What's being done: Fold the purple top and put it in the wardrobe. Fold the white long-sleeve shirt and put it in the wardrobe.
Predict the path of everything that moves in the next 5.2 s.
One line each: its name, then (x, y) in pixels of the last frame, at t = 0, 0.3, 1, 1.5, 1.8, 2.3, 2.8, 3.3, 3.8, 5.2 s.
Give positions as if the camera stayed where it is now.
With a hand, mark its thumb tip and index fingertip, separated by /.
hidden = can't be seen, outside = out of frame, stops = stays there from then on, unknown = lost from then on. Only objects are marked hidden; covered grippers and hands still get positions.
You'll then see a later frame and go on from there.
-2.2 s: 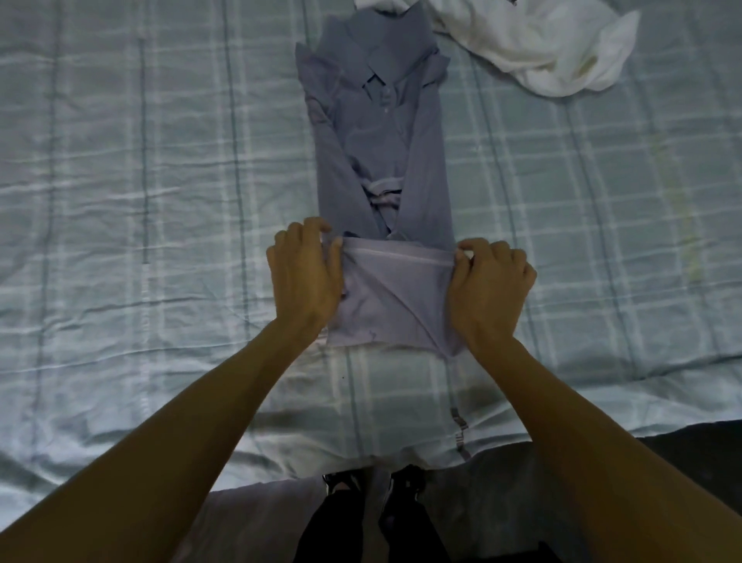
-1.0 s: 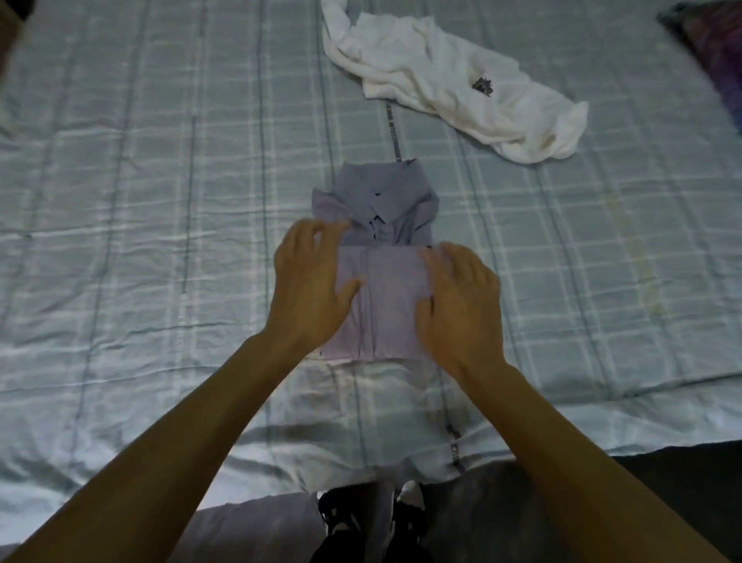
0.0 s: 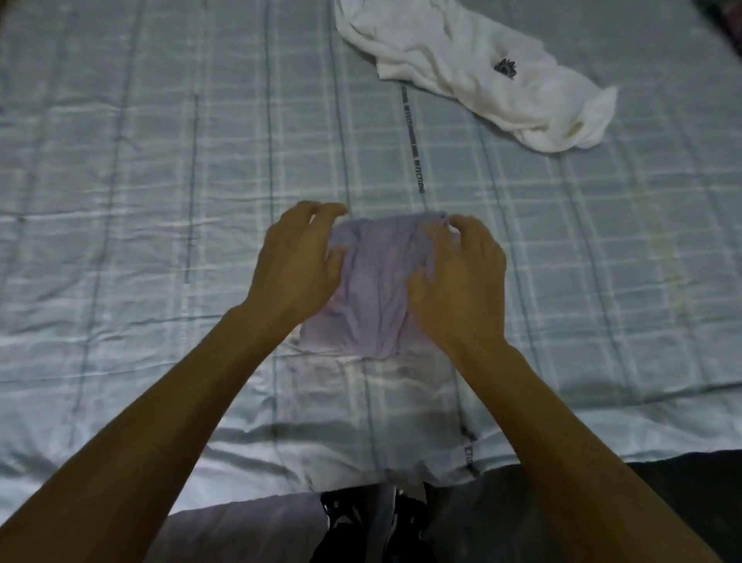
purple collared top: (377, 286) (383, 277) (363, 233) hidden hidden hidden hidden hidden hidden hidden
left hand: (338, 249)/(340, 214) (373, 352)/(369, 291) (330, 253)/(348, 229) unknown
right hand: (425, 272)/(429, 239) (377, 348)/(382, 286) (403, 272)/(390, 229) unknown

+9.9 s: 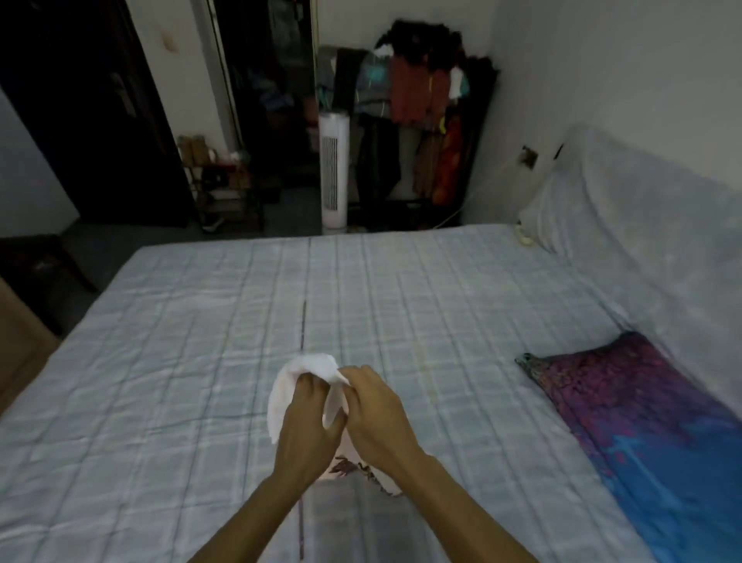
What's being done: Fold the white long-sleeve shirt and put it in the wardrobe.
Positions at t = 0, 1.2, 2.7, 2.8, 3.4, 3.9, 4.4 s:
white long-sleeve printed shirt: (325, 418) (380, 457) (340, 484) (344, 464) (525, 519) (556, 521) outside
left hand: (347, 399)/(343, 373) (417, 295)/(490, 282) (437, 327)/(405, 291) (373, 402)/(355, 368) (369, 442)/(356, 408) (451, 452)/(443, 478) unknown
right hand: (343, 384)/(329, 377) (582, 302)/(575, 224) (501, 201)/(449, 219) (529, 158)/(461, 164) (692, 205)/(612, 195) outside unknown

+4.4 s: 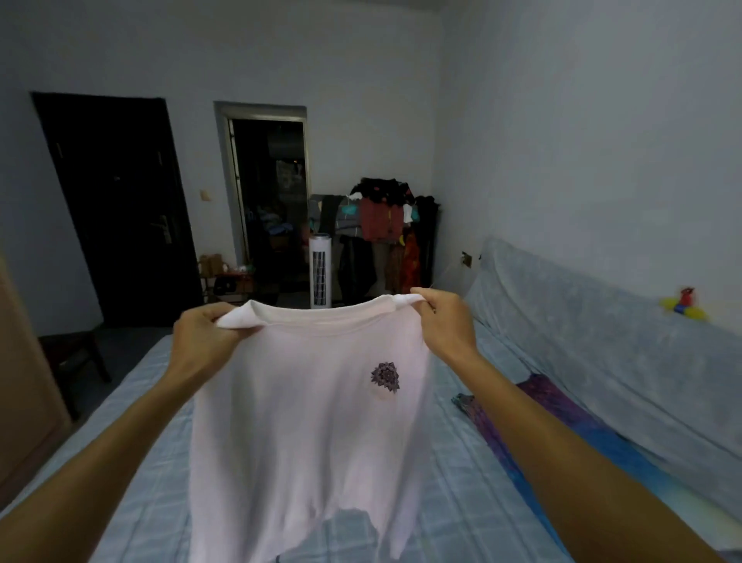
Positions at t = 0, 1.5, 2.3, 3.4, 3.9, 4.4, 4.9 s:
white long-sleeve printed shirt: (311, 430) (347, 504) (343, 532) (337, 559) (337, 558) (344, 548) (336, 547)
left hand: (262, 322)/(254, 317) (330, 464)/(323, 453) outside outside outside/(384, 543) outside outside
right hand: (419, 298)/(408, 292) (363, 465)/(369, 452) outside/(364, 560) outside outside outside outside

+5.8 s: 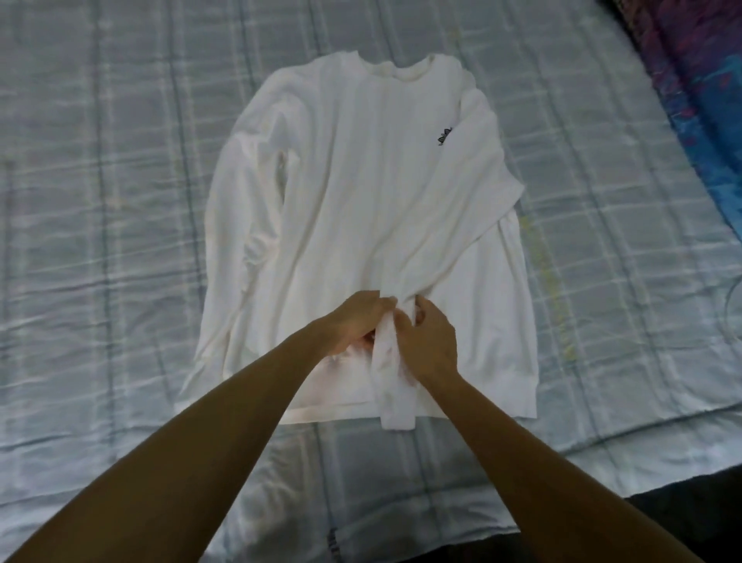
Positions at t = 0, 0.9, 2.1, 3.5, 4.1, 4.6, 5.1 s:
white long-sleeve printed shirt: (373, 244) (376, 250) (378, 257) (411, 250) (393, 253) (385, 244) (385, 245)
left hand: (392, 295)/(398, 316) (326, 339)/(309, 317) (304, 268)/(294, 237) (398, 355)/(387, 337) (355, 323)/(362, 292) (345, 443)/(382, 359) (329, 403)/(348, 365)
right hand: (400, 304)/(409, 297) (346, 363)/(361, 333) (343, 335)/(345, 311) (478, 345)/(481, 321) (373, 380)/(378, 365) (388, 436)/(389, 361) (402, 394)/(391, 362)

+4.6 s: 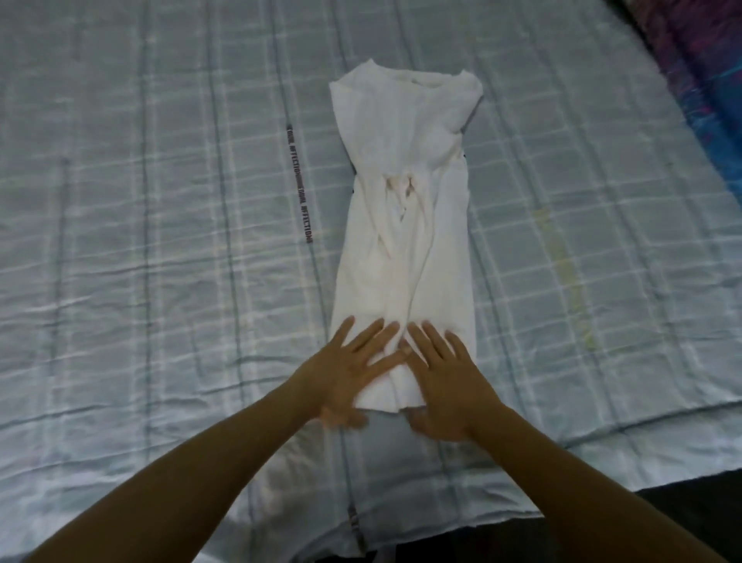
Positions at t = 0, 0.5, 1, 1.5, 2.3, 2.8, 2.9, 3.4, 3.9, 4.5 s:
white long-sleeve printed shirt: (406, 232) (406, 234) (413, 295) (406, 284) (401, 297) (401, 282) (402, 281) (399, 281) (397, 279) (402, 285)
left hand: (365, 422)/(402, 342) (350, 386)/(369, 349) (389, 349)/(394, 318) (375, 417)/(389, 339) (362, 270)/(348, 211) (410, 364)/(395, 276) (407, 364)/(394, 278) (369, 268)/(309, 259) (386, 278)/(361, 253) (387, 371)/(385, 290)
right hand: (407, 416)/(408, 345) (421, 379)/(410, 347) (463, 347)/(453, 308) (425, 429)/(415, 344) (438, 281)/(428, 206) (395, 313)/(400, 268) (392, 312)/(400, 268) (429, 286)/(485, 268) (397, 282)/(443, 257) (392, 376)/(402, 297)

